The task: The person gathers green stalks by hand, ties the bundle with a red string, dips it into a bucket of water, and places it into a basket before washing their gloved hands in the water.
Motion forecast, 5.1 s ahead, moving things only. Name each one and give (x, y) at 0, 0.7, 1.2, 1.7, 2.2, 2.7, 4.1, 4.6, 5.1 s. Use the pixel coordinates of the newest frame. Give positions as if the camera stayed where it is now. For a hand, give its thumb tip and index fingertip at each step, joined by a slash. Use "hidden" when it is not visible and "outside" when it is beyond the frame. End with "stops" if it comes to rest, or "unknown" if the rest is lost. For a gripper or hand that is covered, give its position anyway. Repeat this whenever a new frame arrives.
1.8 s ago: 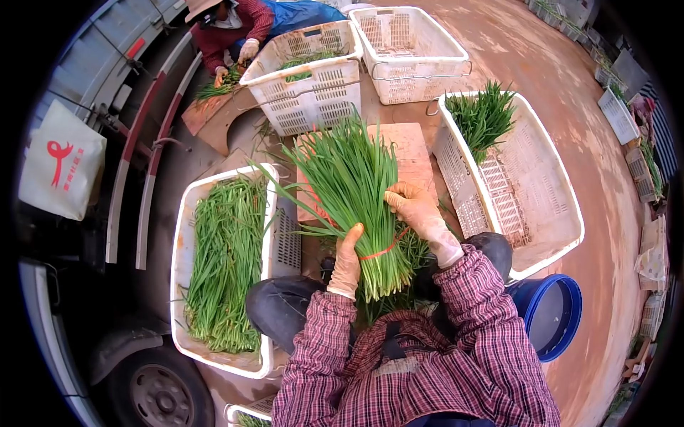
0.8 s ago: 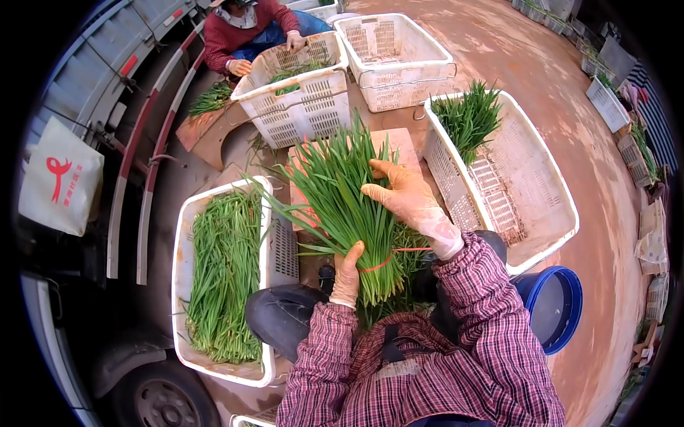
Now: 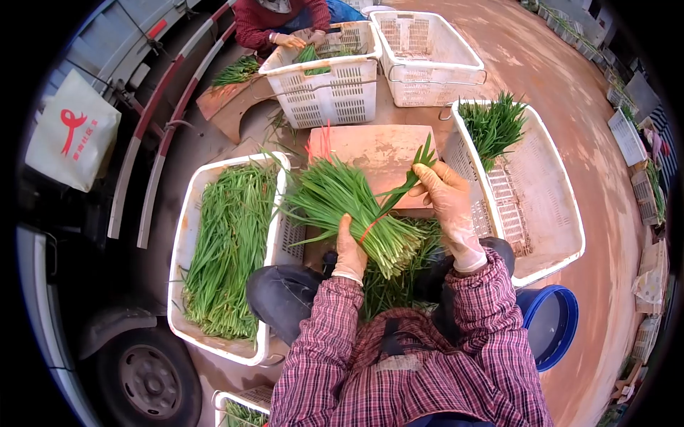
bundle of green stalks tied with red string: (347, 210) (344, 202) (352, 201) (350, 204) (339, 202) (345, 202) (340, 193) (354, 199) (364, 201)
left hand: (347, 214)/(358, 212) (347, 223)/(353, 213) (357, 228)/(363, 216) (353, 223)/(361, 214) (360, 227)/(352, 215) (364, 231)/(359, 217) (345, 204)/(340, 196) (363, 213)/(362, 201) (374, 220)/(373, 210)
right hand: (419, 170)/(413, 168) (385, 208)/(385, 195) (378, 206)/(382, 202) (391, 199)/(389, 204) (375, 221)/(376, 207) (368, 209)/(373, 205) (404, 269)/(411, 260) (379, 230)/(390, 215) (380, 216)/(396, 202)

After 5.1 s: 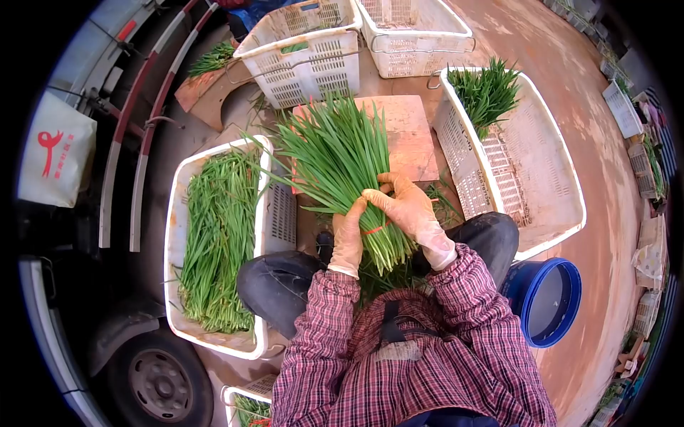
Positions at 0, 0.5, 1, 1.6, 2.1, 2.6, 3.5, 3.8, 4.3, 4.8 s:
bundle of green stalks tied with red string: (351, 179) (366, 176) (355, 174) (349, 184) (350, 185) (340, 191) (341, 176) stops
left hand: (363, 199)/(362, 189) (364, 209)/(361, 191) (356, 206)/(358, 193) (355, 210)/(359, 197) (353, 210)/(361, 201) (335, 203)/(348, 195) (347, 207)/(352, 196) stops
right hand: (369, 194)/(386, 178) (383, 183)/(393, 168) (387, 161)/(409, 125) (343, 161)/(342, 139) (353, 164)/(357, 158) (367, 138)/(365, 142) (345, 199)/(343, 185) (351, 197)/(354, 180) (350, 196)/(356, 192) (354, 200)/(361, 200)

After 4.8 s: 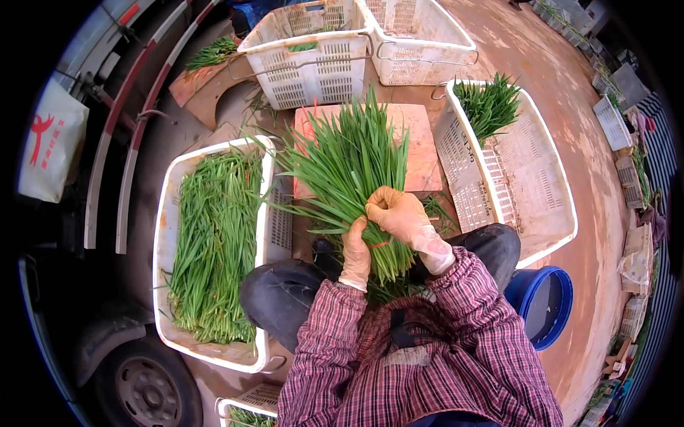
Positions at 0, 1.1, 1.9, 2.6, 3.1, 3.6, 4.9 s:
bundle of green stalks tied with red string: (361, 181) (369, 190) (393, 187) (623, 242) (577, 293) (555, 289) (541, 274)
left hand: (363, 219)/(367, 208) (352, 211)/(358, 202) (370, 196)/(381, 183) (599, 247)/(595, 226) (518, 181)/(511, 175) (499, 190)/(489, 186) (455, 200)/(451, 197)
right hand: (370, 209)/(376, 209) (427, 140)/(414, 144) (456, 219)/(449, 201) (606, 292)/(611, 269) (559, 316)/(564, 315) (542, 306)/(553, 302) (532, 280)/(533, 276)

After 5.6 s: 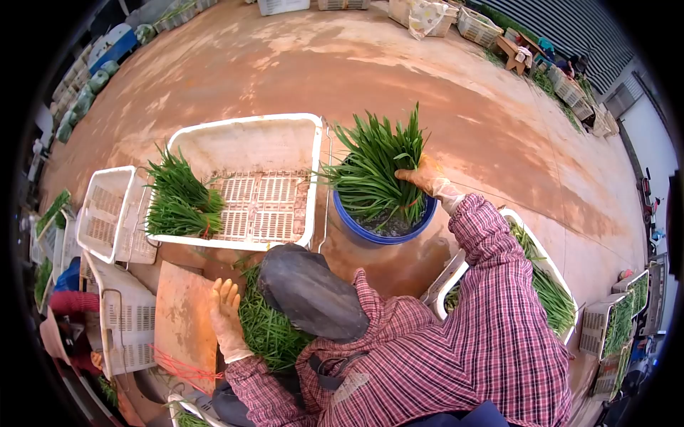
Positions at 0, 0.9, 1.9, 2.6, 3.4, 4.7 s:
bundle of green stalks tied with red string: (385, 169) (416, 129) (271, 117) (212, 140) (199, 164) (199, 164)
left hand: (211, 292)/(220, 279) (205, 296)/(214, 282) (194, 345)/(198, 333) (219, 329)/(222, 327) (172, 290)/(191, 265) (347, 190)/(369, 185)
right hand: (399, 174)/(401, 157) (429, 136)/(431, 131) (274, 121)/(278, 116) (202, 148)/(210, 141) (233, 154)/(228, 177) (367, 196)/(364, 195)

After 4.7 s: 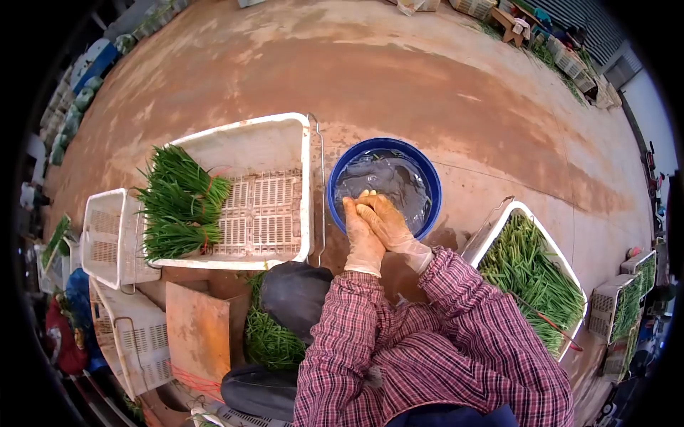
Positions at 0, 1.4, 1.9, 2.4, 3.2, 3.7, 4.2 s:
left hand: (341, 198)/(366, 189) (355, 196)/(373, 199) (348, 206)/(362, 205) (347, 200)/(356, 199) (398, 246)/(397, 239) (395, 235)/(392, 227) (342, 205)/(355, 211)
right hand: (362, 208)/(360, 205) (377, 187)/(366, 198) (343, 201)/(342, 200) (352, 239)/(345, 219) (342, 233)/(341, 251) (355, 219)/(361, 217) (376, 196)/(374, 205)

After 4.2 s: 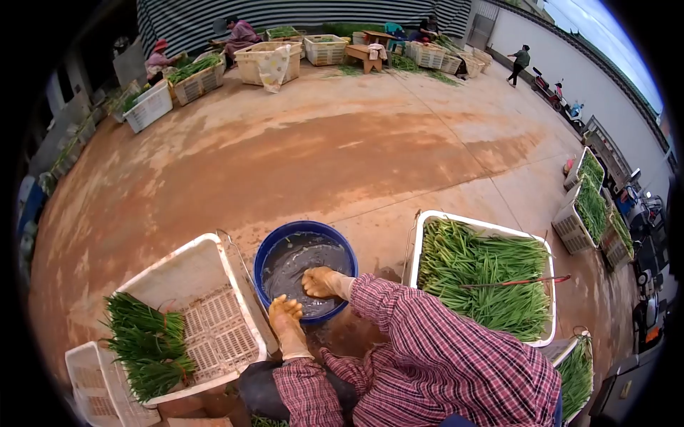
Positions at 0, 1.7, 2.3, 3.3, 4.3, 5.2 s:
left hand: (272, 297)/(285, 298) (216, 354)/(199, 343) outside outside outside outside
right hand: (299, 276)/(302, 284) (189, 423)/(191, 411) outside outside outside/(211, 425) outside

